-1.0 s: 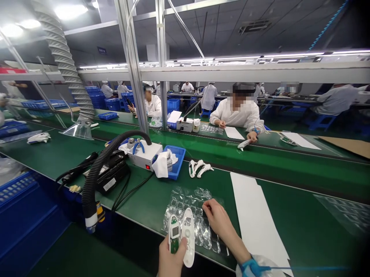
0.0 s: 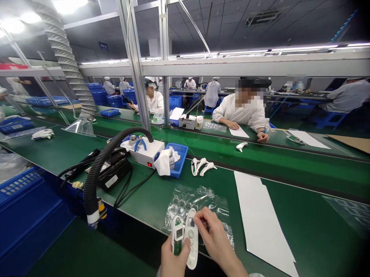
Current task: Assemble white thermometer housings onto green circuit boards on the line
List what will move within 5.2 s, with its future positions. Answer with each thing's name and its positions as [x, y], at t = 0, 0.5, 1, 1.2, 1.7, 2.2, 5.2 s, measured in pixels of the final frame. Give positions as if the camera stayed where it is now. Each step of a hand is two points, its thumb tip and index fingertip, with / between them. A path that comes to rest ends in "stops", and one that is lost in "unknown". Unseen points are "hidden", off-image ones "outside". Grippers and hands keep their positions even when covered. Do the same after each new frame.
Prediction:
white thermometer body with green circuit board: [177, 235] [175, 236] [135, 254] [71, 274] [76, 267] [88, 265] [222, 248]
white thermometer front cover with buttons: [191, 238] [190, 239] [152, 243] [87, 252] [92, 249] [121, 257] [219, 247]
small clear display lens: [193, 221] [191, 222] [156, 226] [94, 238] [98, 236] [126, 238] [215, 241]
left hand: [188, 236]/[187, 234] [188, 237]/[186, 235] [150, 244]/[151, 239] [79, 256]/[99, 258] [84, 247]/[101, 251] [93, 245]/[109, 242] [208, 231]/[222, 245]
right hand: [197, 217]/[199, 228] [194, 221]/[199, 227] [153, 237]/[154, 245] [97, 236]/[99, 249] [104, 228]/[101, 246] [135, 238]/[124, 256] [257, 199]/[252, 199]

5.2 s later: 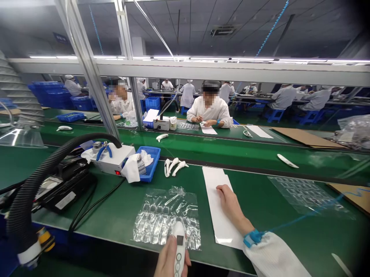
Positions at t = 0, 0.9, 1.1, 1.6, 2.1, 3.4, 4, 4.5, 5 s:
white thermometer body with green circuit board: [179, 248] [168, 265] [169, 265] [166, 261] [189, 239] [181, 143] stops
white thermometer front cover with buttons: [179, 246] [168, 263] [170, 263] [167, 259] [190, 238] [181, 142] stops
white thermometer body with green circuit board: [168, 167] [168, 167] [168, 167] [168, 167] [168, 167] [171, 167] [151, 198] [148, 203] [117, 203]
left hand: [172, 232]/[187, 242] [170, 232]/[186, 251] [171, 232]/[187, 250] [176, 237]/[184, 240] [184, 213]/[189, 224] [176, 176]/[175, 173] [154, 196]/[153, 199] [150, 200]/[149, 203] [126, 202]/[123, 204]
right hand: [219, 189]/[216, 190] [181, 232]/[181, 243] [181, 231]/[182, 243] [181, 229]/[182, 232] [194, 215]/[190, 221] [179, 169]/[181, 177] [177, 188]/[177, 191] [199, 199]/[197, 189] [239, 240]/[237, 213]

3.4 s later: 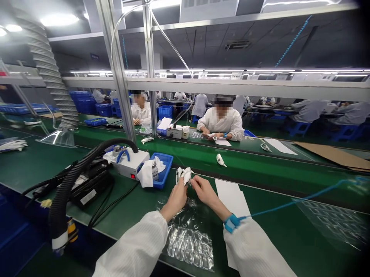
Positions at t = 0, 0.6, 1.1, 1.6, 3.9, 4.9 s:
white thermometer body with green circuit board: [183, 176] [161, 205] [159, 209] [131, 205] hidden [130, 205]
stack of long white paper sheets: [233, 209] [233, 209] [233, 209] [238, 221] [234, 213] [234, 211]
left hand: [188, 185]/[187, 182] [168, 203]/[166, 206] [163, 207]/[162, 210] [140, 206]/[136, 207] unknown
right hand: [192, 179]/[194, 187] [189, 198]/[188, 201] [211, 213]/[210, 202] [257, 269]/[255, 236] [246, 253]/[242, 246] [241, 247]/[224, 240]

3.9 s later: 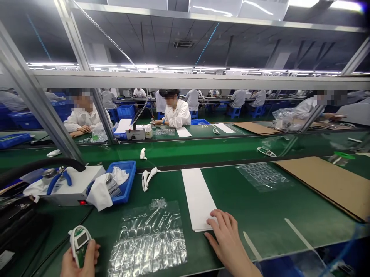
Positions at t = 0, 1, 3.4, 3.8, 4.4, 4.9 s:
white thermometer body with green circuit board: [267, 152] [267, 152] [230, 152] [191, 159] [154, 181] [154, 181]
right hand: [211, 230]/[207, 225] [206, 227]/[193, 228] [233, 155]/[233, 154] [196, 154]/[196, 158] [164, 172]/[165, 172] [210, 172]/[211, 171]

